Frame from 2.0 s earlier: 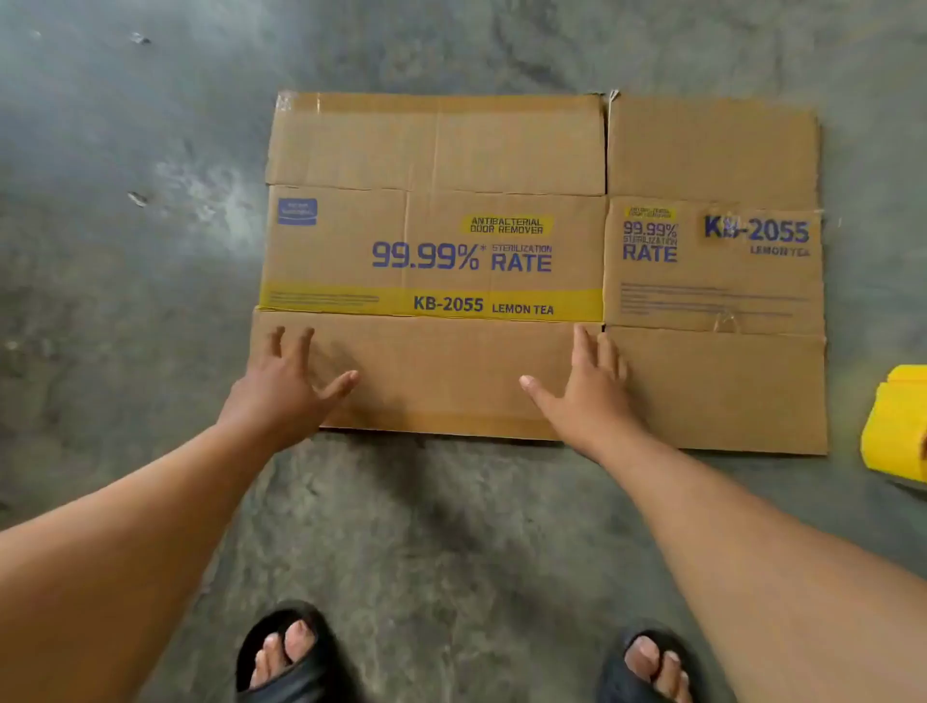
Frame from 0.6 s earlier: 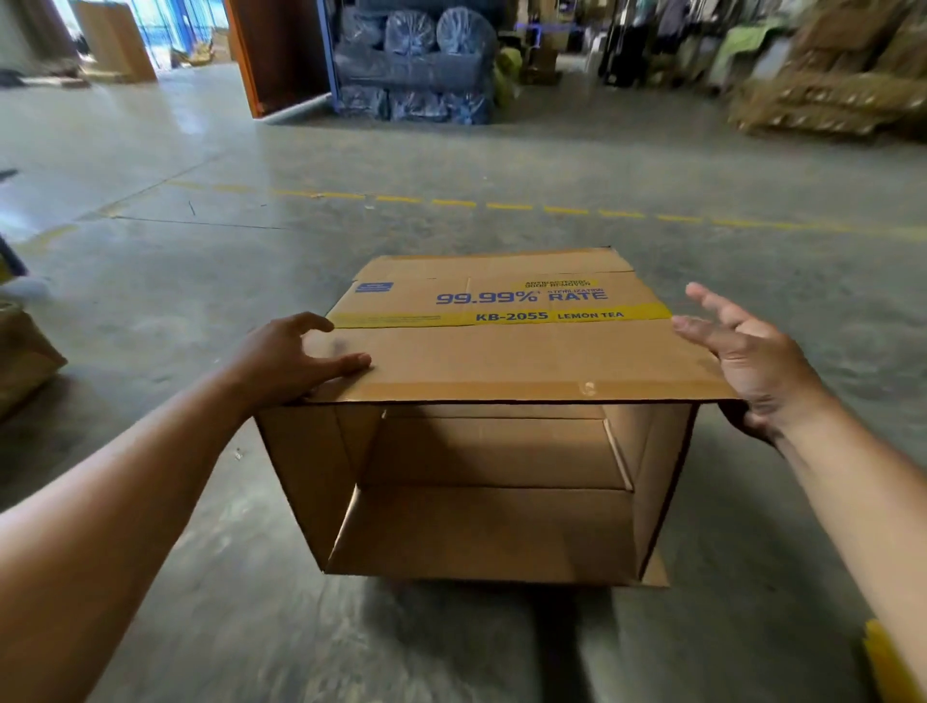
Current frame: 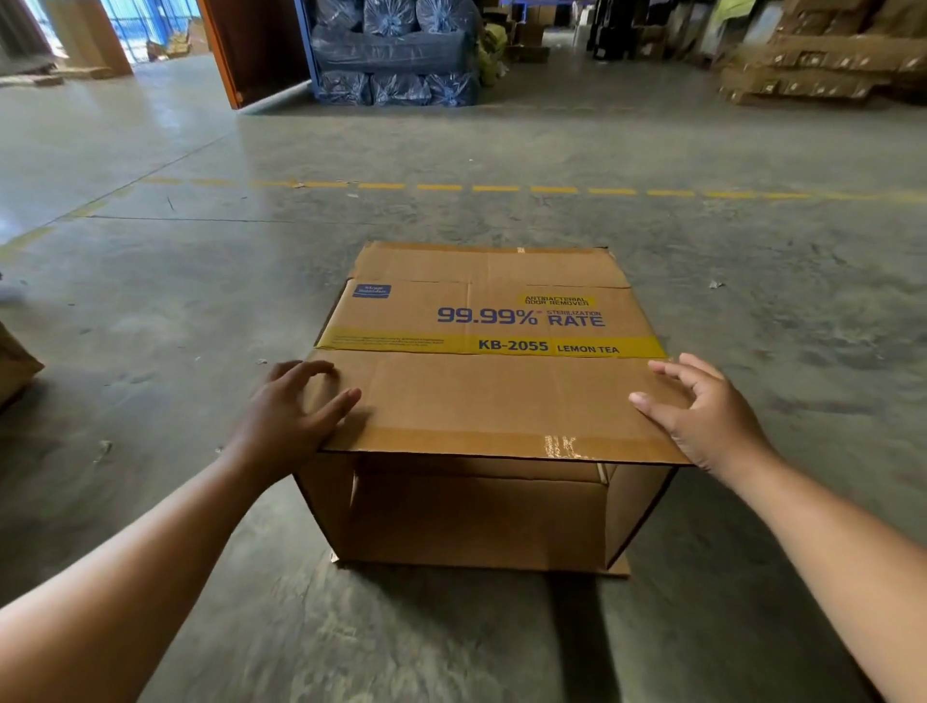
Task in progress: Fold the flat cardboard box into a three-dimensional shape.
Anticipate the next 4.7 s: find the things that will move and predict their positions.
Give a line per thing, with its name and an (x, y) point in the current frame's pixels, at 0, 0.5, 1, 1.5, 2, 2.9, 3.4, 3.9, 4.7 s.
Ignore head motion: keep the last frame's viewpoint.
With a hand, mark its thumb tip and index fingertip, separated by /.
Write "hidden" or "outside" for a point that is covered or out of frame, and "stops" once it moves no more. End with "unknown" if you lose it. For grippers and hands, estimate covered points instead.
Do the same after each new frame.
brown cardboard box: (485, 406) (480, 407) (472, 411) (474, 400) (496, 295) (527, 393) (522, 401) (515, 411) (520, 425)
left hand: (359, 396)/(339, 371) (332, 441)/(289, 388) (299, 489)/(306, 466) (300, 475)/(309, 454) (267, 241)/(269, 259) (326, 252)/(322, 266) unknown
right hand: (631, 397)/(645, 365) (646, 385)/(676, 361) (611, 486)/(628, 465) (617, 481)/(623, 482) (705, 249)/(719, 272) (665, 276)/(684, 255) unknown

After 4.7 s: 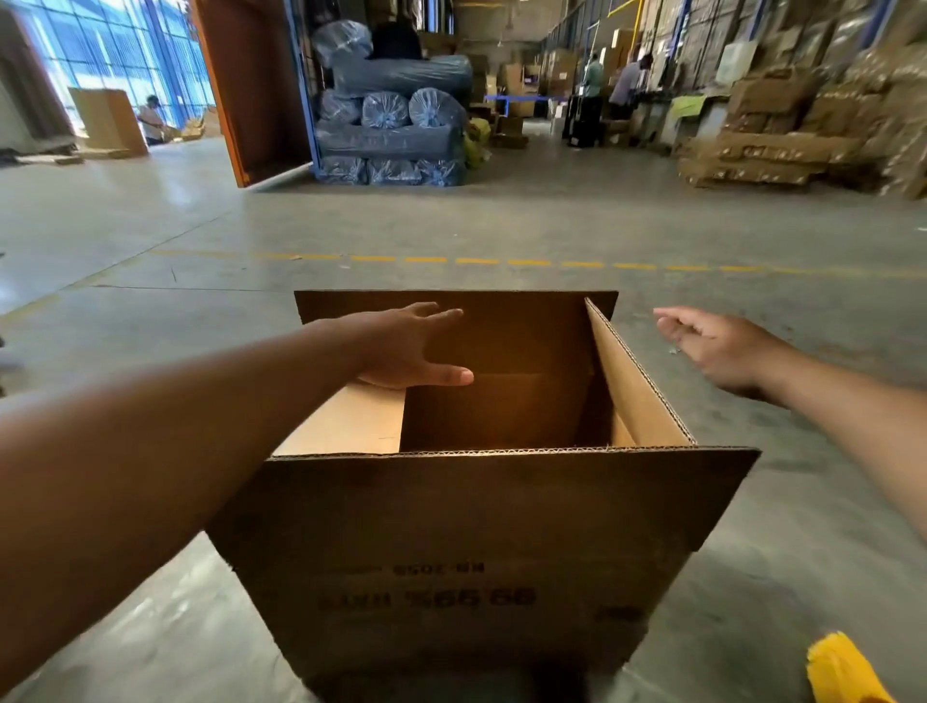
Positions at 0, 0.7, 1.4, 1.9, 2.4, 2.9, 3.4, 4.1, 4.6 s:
brown cardboard box: (471, 486) (503, 460) (490, 473) (474, 482) (467, 485) (468, 490) (469, 471) (463, 497) (473, 493)
left hand: (473, 376)/(464, 304) (503, 342)/(477, 284) (510, 333)/(485, 279) (439, 442)/(457, 347) (429, 407)/(419, 348) (410, 453)/(397, 412) (436, 406)/(414, 292) (427, 447)/(424, 398) (397, 438)/(364, 390)
right hand: (656, 326)/(649, 317) (552, 391)/(544, 357) (564, 404)/(553, 362) (551, 445)/(497, 353) (515, 419)/(511, 354) (495, 454)/(504, 414) (487, 401)/(498, 281) (496, 445)/(501, 398) (539, 431)/(574, 388)

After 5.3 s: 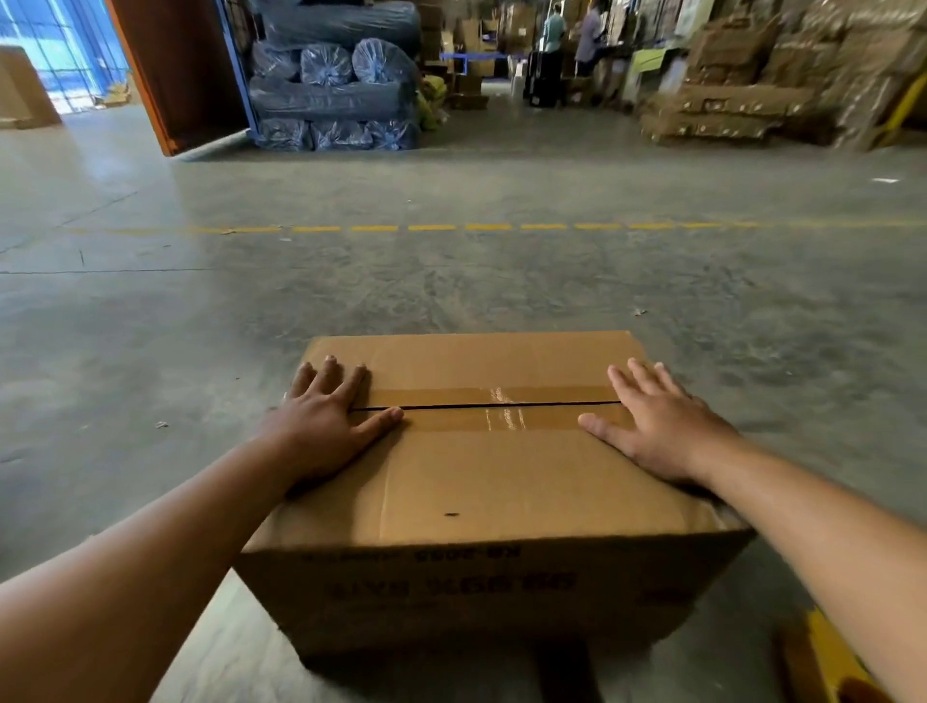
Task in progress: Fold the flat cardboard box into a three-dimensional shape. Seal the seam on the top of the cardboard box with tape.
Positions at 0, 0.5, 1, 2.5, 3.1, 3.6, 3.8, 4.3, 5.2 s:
brown cardboard box: (490, 486) (472, 478) (485, 460) (485, 493) (458, 486) (445, 420) stops
yellow tape dispenser: (833, 664) (833, 664) (833, 664) (374, 368) (292, 369) (303, 368) (307, 369) (262, 373) (258, 358)
left hand: (402, 411)/(364, 359) (584, 446)/(547, 380) (729, 451)/(672, 388) (338, 427)/(316, 373) (299, 418)/(303, 390) (280, 357)/(294, 386) (286, 364)/(295, 376) (269, 368)/(280, 387) (256, 372)/(270, 388)
right hand: (583, 418)/(612, 363) (599, 411)/(617, 366) (790, 499)/(794, 489) (448, 365)/(462, 379) (370, 314)/(373, 329) (371, 314)/(380, 334) (375, 316)/(384, 331) (346, 317)/(364, 335) (323, 317)/(346, 339)

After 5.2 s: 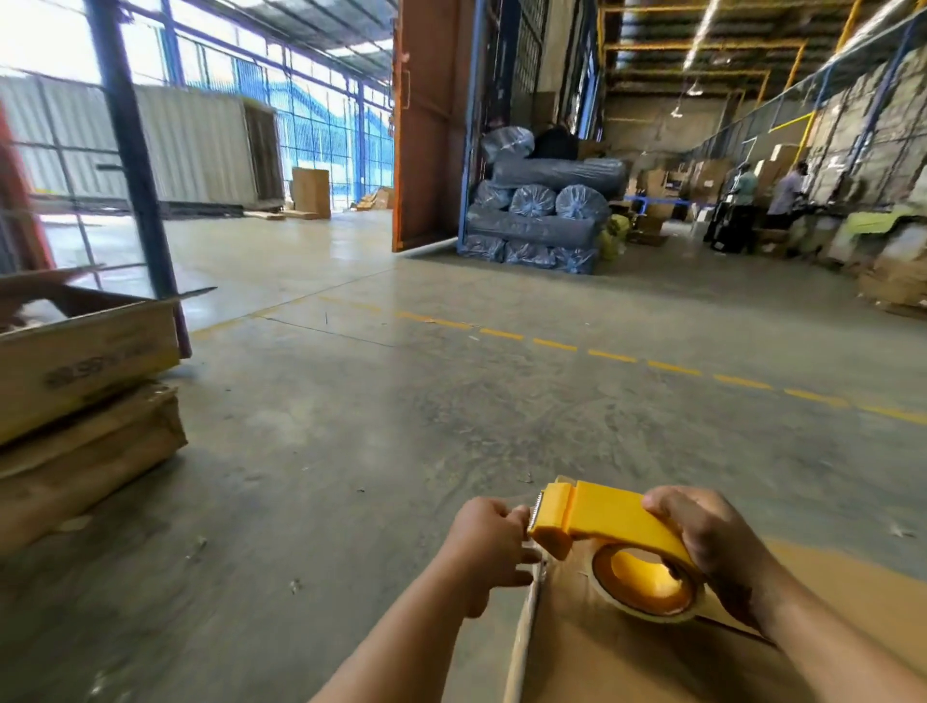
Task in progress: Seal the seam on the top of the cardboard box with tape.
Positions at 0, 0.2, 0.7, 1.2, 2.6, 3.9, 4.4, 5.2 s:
brown cardboard box: (702, 638) (702, 638) (702, 638) (702, 638) (702, 638) (702, 638) outside outside
yellow tape dispenser: (620, 544) (632, 546) (632, 551) (627, 546) (701, 568) (700, 575) stops
left hand: (523, 508)/(532, 529) (530, 503)/(538, 526) (539, 504)/(537, 536) (530, 496)/(533, 529) (517, 515)/(516, 543) (530, 552)/(532, 584) (548, 560)/(524, 574) (657, 647)/(600, 518)
right hand: (643, 494)/(639, 513) (657, 498)/(673, 527) (647, 499)/(669, 541) (634, 490)/(649, 530) (705, 537)/(692, 536) (695, 530)/(708, 558) (704, 546)/(695, 547) (684, 531)/(682, 540)

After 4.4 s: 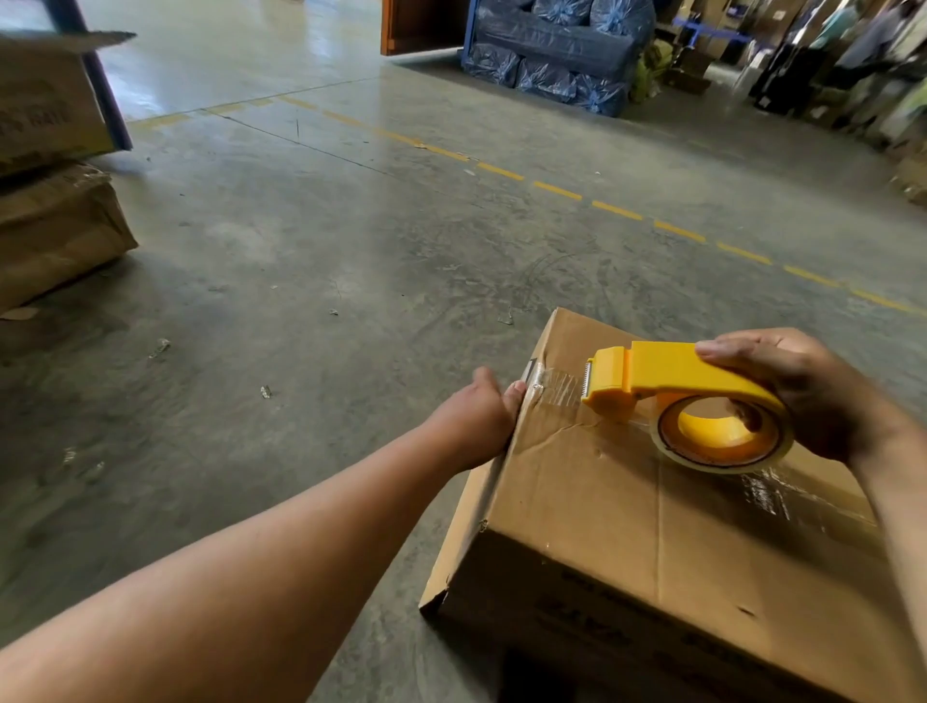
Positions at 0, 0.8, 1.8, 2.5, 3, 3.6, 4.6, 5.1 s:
brown cardboard box: (681, 522) (726, 556) (810, 601) (797, 596) (829, 611) (795, 595) (777, 577) (754, 561)
yellow tape dispenser: (691, 400) (688, 399) (851, 469) (839, 473) outside outside outside outside
left hand: (524, 379)/(496, 393) (624, 458)/(587, 344) (628, 467)/(587, 356) (751, 536)/(683, 393) (761, 532)/(689, 394) (856, 587)/(760, 425) outside/(845, 462) outside/(865, 463)
right hand: (712, 362)/(687, 374) (688, 351)/(676, 365) (855, 427)/(857, 446) (829, 412)/(835, 442) outside outside outside outside

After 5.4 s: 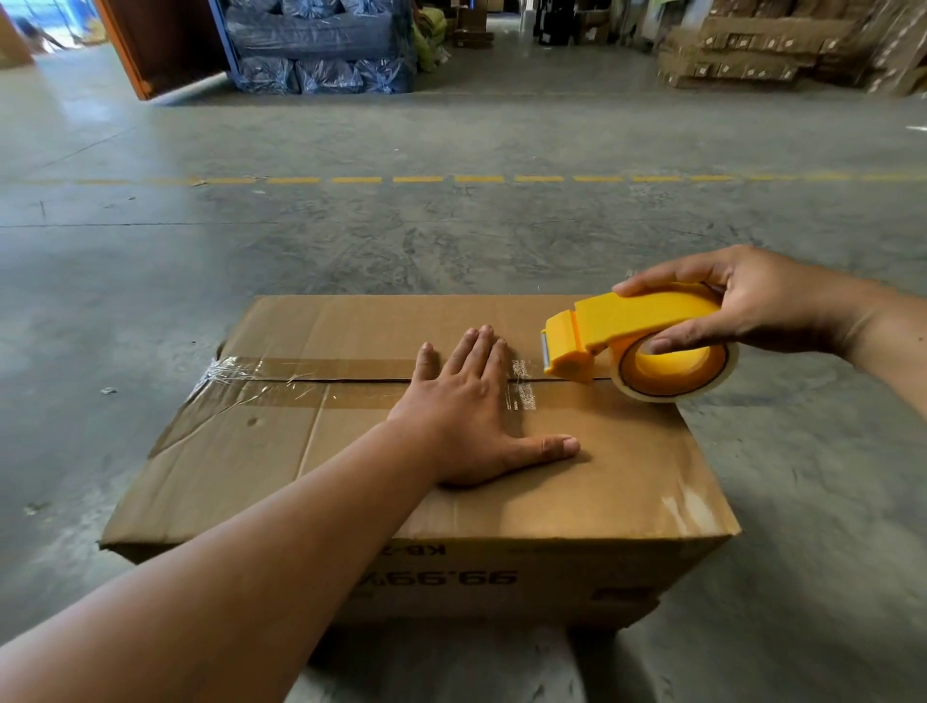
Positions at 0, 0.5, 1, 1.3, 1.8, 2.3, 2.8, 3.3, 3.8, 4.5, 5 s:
brown cardboard box: (427, 457) (427, 457) (424, 457) (423, 460) (421, 458) (424, 456) (427, 447) (438, 441) (447, 436) (457, 437) (421, 440)
yellow tape dispenser: (643, 339) (687, 338) (694, 340) (716, 351) (732, 357) (727, 353) (722, 354) (758, 367) (763, 379) (766, 426) (775, 364)
left hand: (573, 442)/(504, 335) (575, 441)/(507, 335) (581, 442)/(512, 335) (578, 441)/(509, 335) (584, 439)/(515, 335) (587, 438)/(513, 335) (701, 444)/(606, 338) (704, 449)/(612, 341) (696, 449)/(609, 340) (708, 450)/(675, 366) (734, 417)/(695, 364)
right hand: (651, 350)/(614, 294) (736, 351)/(673, 294) (746, 358)/(682, 301) (762, 370)/(708, 310) (784, 375)/(714, 317) (764, 368)/(702, 311) (756, 366)/(698, 316) (810, 384)/(752, 325) (802, 397)/(757, 341) (764, 421)/(737, 395) (775, 367)/(762, 327)

